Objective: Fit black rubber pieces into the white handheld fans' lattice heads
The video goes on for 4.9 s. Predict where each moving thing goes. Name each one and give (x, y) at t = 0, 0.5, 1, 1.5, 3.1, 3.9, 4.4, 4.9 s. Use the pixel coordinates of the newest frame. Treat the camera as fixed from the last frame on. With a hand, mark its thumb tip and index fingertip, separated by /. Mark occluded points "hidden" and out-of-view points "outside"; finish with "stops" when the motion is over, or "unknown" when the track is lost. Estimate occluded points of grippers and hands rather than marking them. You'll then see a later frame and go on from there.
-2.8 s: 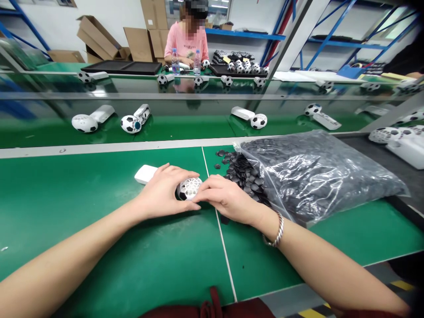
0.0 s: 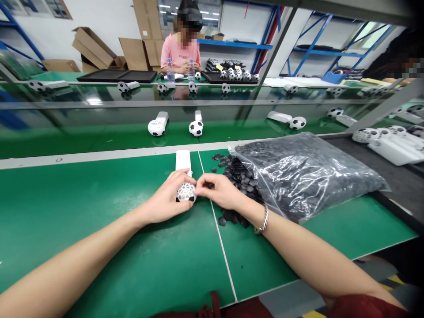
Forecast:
white soccer-ball handheld fan: (185, 178) (186, 181) (191, 184) (188, 184) (399, 105) (203, 114) (220, 111) (220, 111)
white soccer-ball handheld fan: (158, 125) (158, 125) (158, 125) (158, 125) (222, 116) (190, 156) (153, 203) (175, 188)
left hand: (190, 203)/(197, 188) (187, 207)/(190, 184) (181, 207)/(190, 185) (186, 202)/(190, 188) (233, 121)/(229, 117) unknown
right hand: (196, 186)/(199, 187) (219, 172)/(211, 170) (191, 199)/(189, 201) (185, 199)/(189, 197) (364, 140)/(340, 135) (199, 119)/(200, 121) (213, 137)/(214, 137) (225, 184)/(222, 185)

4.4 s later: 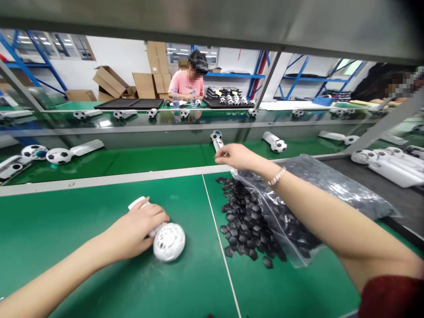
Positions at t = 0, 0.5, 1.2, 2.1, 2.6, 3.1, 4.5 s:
white soccer-ball handheld fan: (159, 231) (181, 215) (184, 221) (181, 230) (176, 219) (176, 219) (189, 217)
left hand: (152, 232)/(170, 226) (188, 224)/(184, 202) (188, 231)/(195, 199) (197, 229)/(197, 203) (176, 225)/(198, 205) (203, 242)/(199, 207) (196, 248)/(206, 220)
right hand: (216, 163)/(218, 163) (230, 209)/(227, 211) (221, 207)/(216, 208) (204, 220)/(207, 207) (221, 212)/(221, 216) (202, 232)/(203, 233) (228, 204)/(225, 204)

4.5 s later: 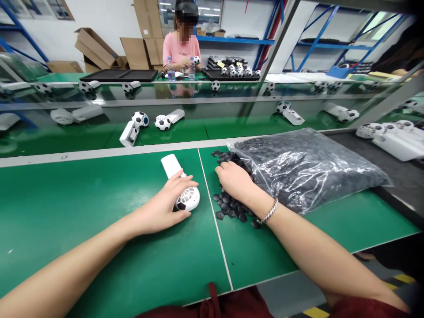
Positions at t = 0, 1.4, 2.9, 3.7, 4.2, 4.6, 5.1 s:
white soccer-ball handheld fan: (182, 185) (186, 180) (191, 186) (191, 184) (191, 185) (189, 186) (201, 172)
left hand: (188, 211)/(198, 188) (191, 207)/(199, 190) (179, 209)/(193, 188) (188, 202)/(192, 188) (186, 201)/(192, 189) (184, 199)/(188, 187) (178, 143)/(190, 155)
right hand: (223, 175)/(220, 175) (194, 191)/(199, 187) (203, 191)/(194, 191) (191, 197)/(193, 200) (191, 196)/(191, 198) (187, 195)/(192, 182) (219, 180)/(211, 177)

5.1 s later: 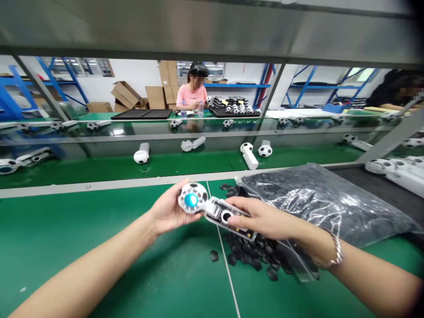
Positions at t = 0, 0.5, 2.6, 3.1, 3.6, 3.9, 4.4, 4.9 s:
white soccer-ball handheld fan: (212, 209) (292, 162) hidden (233, 151) (229, 147) (218, 145) (221, 145) (229, 150)
white soccer-ball handheld fan: (193, 144) (204, 142) hidden (60, 232) stops
white soccer-ball handheld fan: (142, 154) (142, 154) (190, 143) (162, 175) (159, 175) (160, 174) (160, 173) (146, 191)
left hand: (192, 180)/(202, 191) (205, 152)/(196, 141) (196, 155)/(196, 149) (162, 208)/(164, 196) (161, 206)/(161, 194) (162, 206)/(161, 193) (162, 206)/(161, 194) (158, 224)/(156, 204)
right hand: (230, 220)/(221, 215) (296, 178)/(282, 171) unknown

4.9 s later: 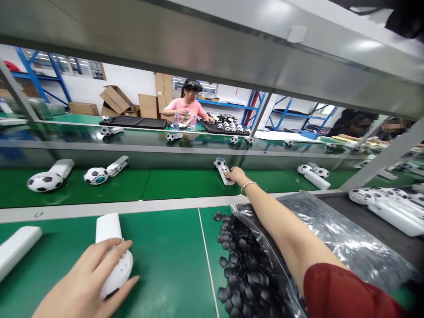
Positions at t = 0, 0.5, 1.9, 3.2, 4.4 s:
white soccer-ball handheld fan: (224, 171) (333, 229) stops
white soccer-ball handheld fan: (113, 254) (116, 273) (150, 278) outside (164, 292)
black pentagonal rubber piece: (223, 294) (223, 294) (223, 294) outside hidden
left hand: (130, 278)/(131, 245) (115, 289)/(139, 259) (169, 281)/(165, 243) outside/(191, 270) (160, 304)/(191, 270)
right hand: (224, 166)/(225, 165) outside/(200, 304) outside/(203, 306) outside/(197, 317) (212, 300)/(205, 297)

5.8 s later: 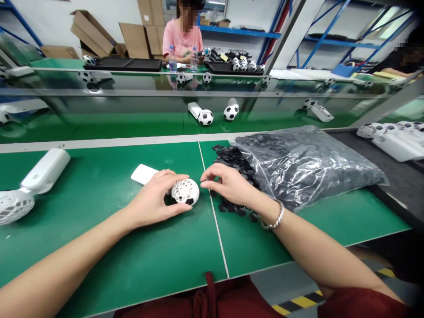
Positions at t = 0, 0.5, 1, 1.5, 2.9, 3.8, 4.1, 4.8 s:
white soccer-ball handheld fan: (170, 185) (177, 183) (180, 183) (183, 181) (187, 182) (189, 184) (190, 184) (177, 181)
left hand: (191, 206)/(191, 179) (190, 211)/(194, 180) (186, 215)/(198, 184) (194, 206)/(199, 188) (176, 208)/(191, 185) (181, 203)/(188, 185) (181, 200)/(189, 187) (156, 158)/(162, 167)
right hand: (202, 188)/(202, 184) (208, 196)/(205, 196) (203, 196)/(200, 198) (195, 202)/(199, 201) (218, 166)/(217, 166) (185, 197)/(186, 200) (182, 197)/(188, 195) (199, 191)/(188, 179)

